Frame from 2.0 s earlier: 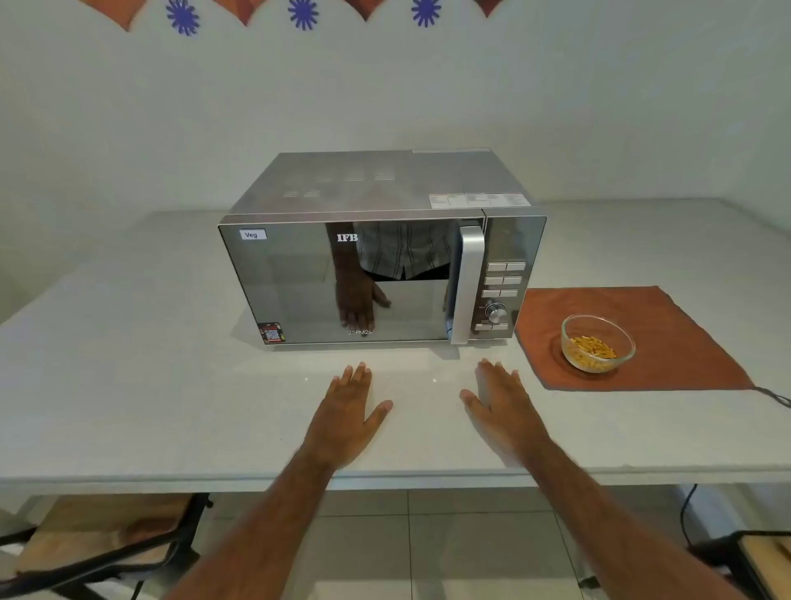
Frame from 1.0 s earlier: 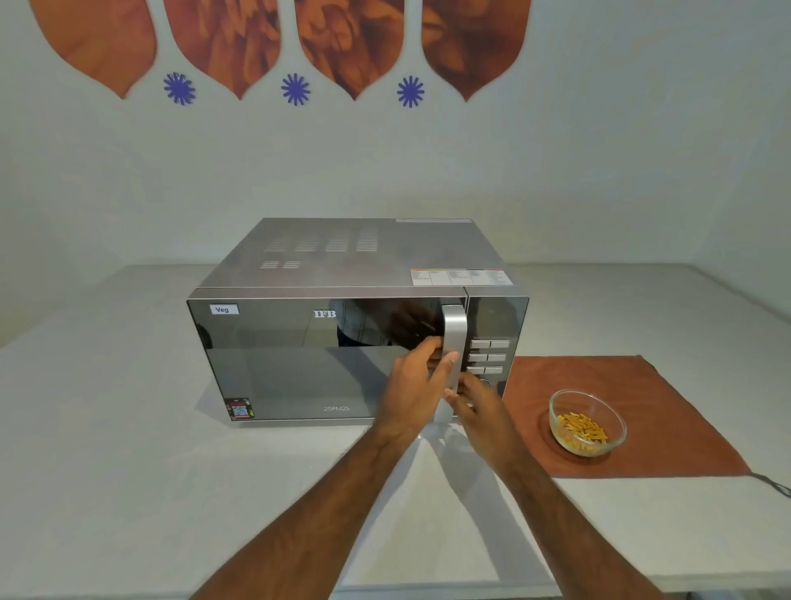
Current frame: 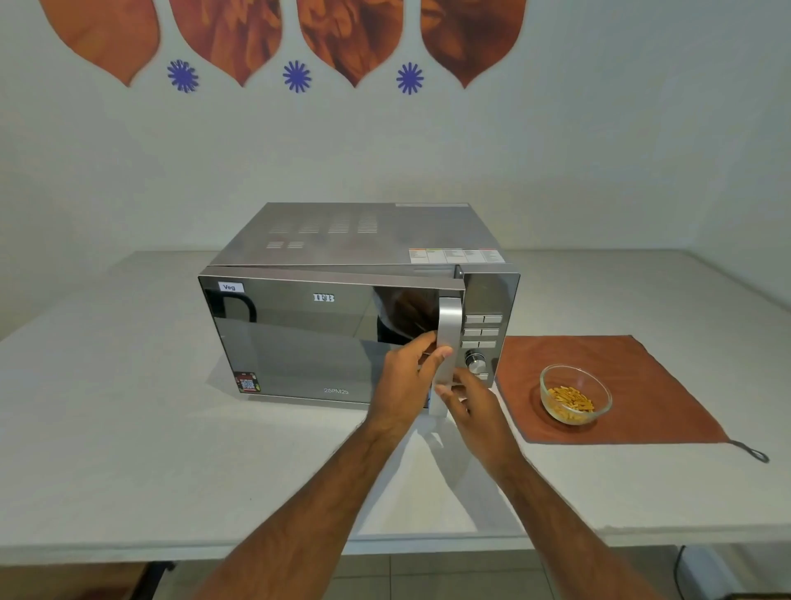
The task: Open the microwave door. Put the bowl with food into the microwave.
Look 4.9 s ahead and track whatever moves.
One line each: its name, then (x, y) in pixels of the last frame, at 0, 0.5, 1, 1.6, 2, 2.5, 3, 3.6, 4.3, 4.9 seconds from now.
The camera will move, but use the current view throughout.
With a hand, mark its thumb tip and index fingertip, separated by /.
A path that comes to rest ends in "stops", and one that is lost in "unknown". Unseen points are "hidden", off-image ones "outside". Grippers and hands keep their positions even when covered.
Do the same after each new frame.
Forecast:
mirrored microwave door with silver handle: (334, 341) (328, 351) (316, 367) (270, 383) (229, 402) (174, 420) (135, 431) (149, 423) stops
left hand: (446, 349)/(440, 335) (438, 381)/(436, 367) (421, 427)/(416, 400) (302, 510)/(328, 520) (152, 575)/(221, 558) outside/(49, 587) outside (302, 412)/(301, 402) (375, 455)/(346, 420) (436, 430)/(431, 416)
right hand: (438, 385)/(439, 374) (454, 445)/(464, 416) (451, 455)/(465, 421) (452, 456)/(464, 423) (452, 457)/(464, 426) (451, 458)/(463, 427) (451, 459)/(461, 426) (450, 458)/(462, 424) (448, 457)/(462, 420) (519, 409)/(513, 411)

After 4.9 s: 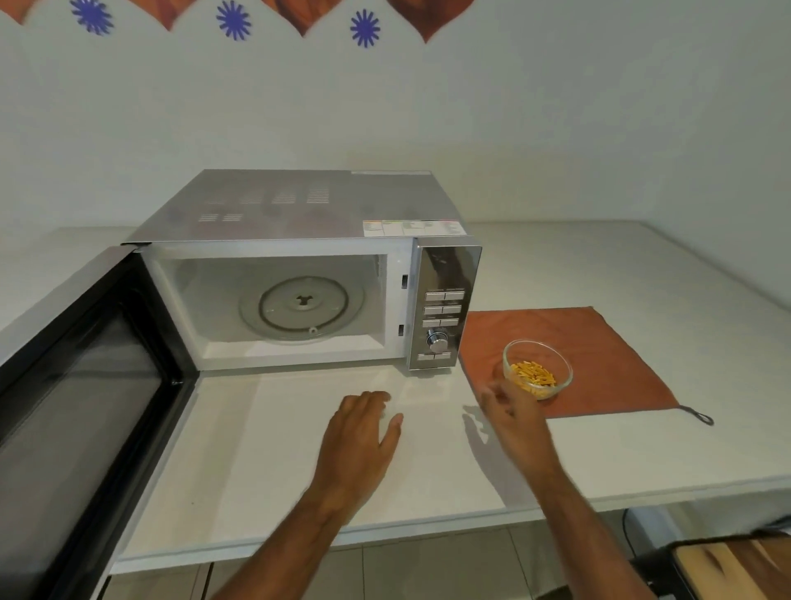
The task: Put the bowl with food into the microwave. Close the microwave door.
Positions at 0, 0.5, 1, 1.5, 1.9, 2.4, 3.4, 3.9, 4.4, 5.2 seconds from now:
glass bowl with yellow food: (536, 370) (535, 370) (532, 374) (490, 389) (411, 388) (322, 345) (302, 300) (304, 293) (304, 290) (301, 296)
left hand: (396, 415)/(392, 399) (498, 363)/(495, 366) (508, 365)/(514, 370) (463, 382)/(464, 382) (382, 380)/(382, 383) (289, 349)/(294, 347) (275, 306)/(277, 306) (280, 287)/(286, 302) (279, 289)/(279, 291) (319, 381)/(310, 364)
right hand: (482, 388)/(476, 390) (564, 365)/(572, 366) (560, 374)/(556, 380) (519, 390)/(522, 393) (441, 384)/(442, 388) (348, 340)/(344, 338) (326, 300)/(328, 290) (330, 288)/(326, 282) (330, 295)/(324, 287) (370, 383)/(367, 376)

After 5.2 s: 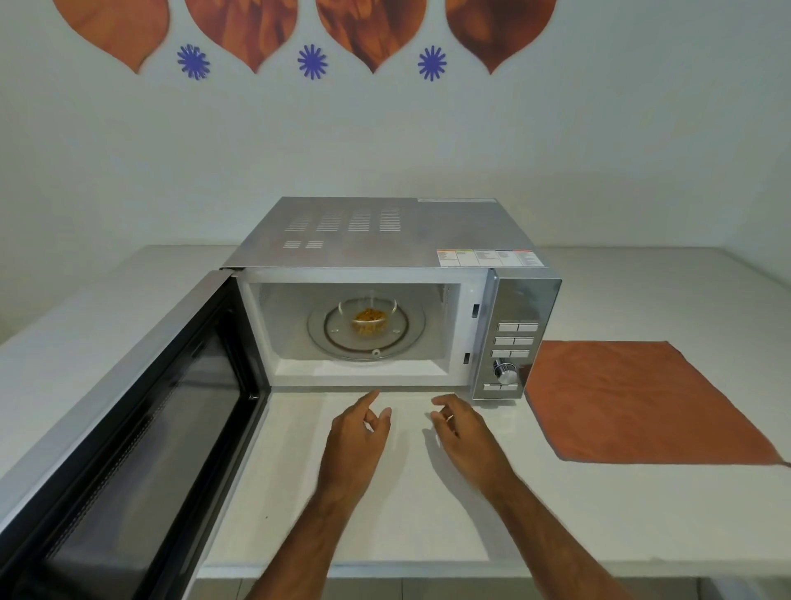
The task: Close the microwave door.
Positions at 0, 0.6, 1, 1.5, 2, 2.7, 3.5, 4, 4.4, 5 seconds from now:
mirrored microwave door with silver handle: (146, 439) (146, 439) (146, 439) (146, 439) (146, 439) (202, 444) (306, 397) (341, 380) (350, 360) (357, 346)
left hand: (386, 406)/(376, 388) (421, 443)/(402, 404) (454, 407)/(437, 355) (253, 359)/(254, 305) outside outside (362, 524)/(364, 508) (456, 426)/(451, 415) (485, 373)/(475, 350) (489, 333)/(480, 318)
right hand: (435, 411)/(431, 403) (447, 464)/(471, 423) (449, 464)/(472, 425) (451, 468)/(472, 428) (450, 468)/(471, 428) (450, 468)/(469, 429) (460, 466)/(468, 432) (500, 443)/(492, 443) (489, 417)/(481, 407) (478, 375)/(473, 371)

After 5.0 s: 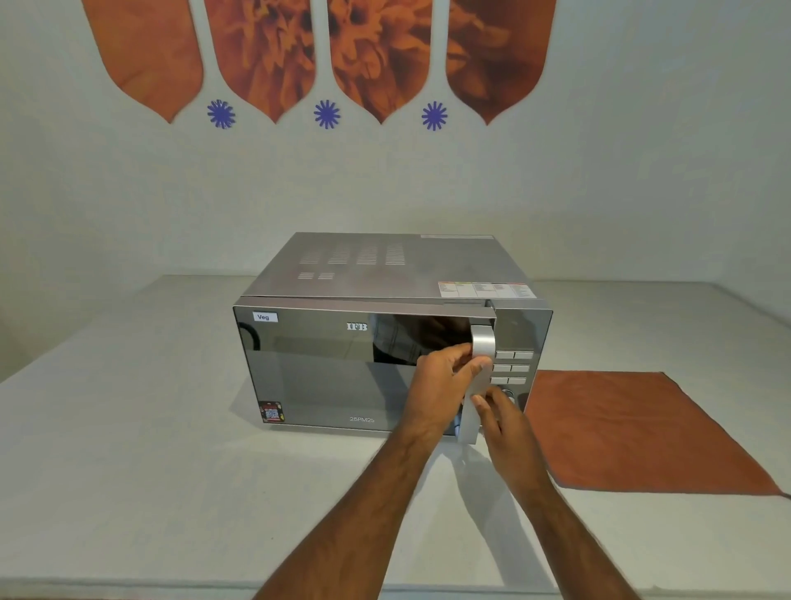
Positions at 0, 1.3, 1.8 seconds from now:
left hand: (486, 358)/(478, 345) (468, 393)/(468, 374) (385, 489)/(369, 449)
right hand: (477, 399)/(472, 396) (465, 403)/(474, 383) (470, 496)/(488, 455)

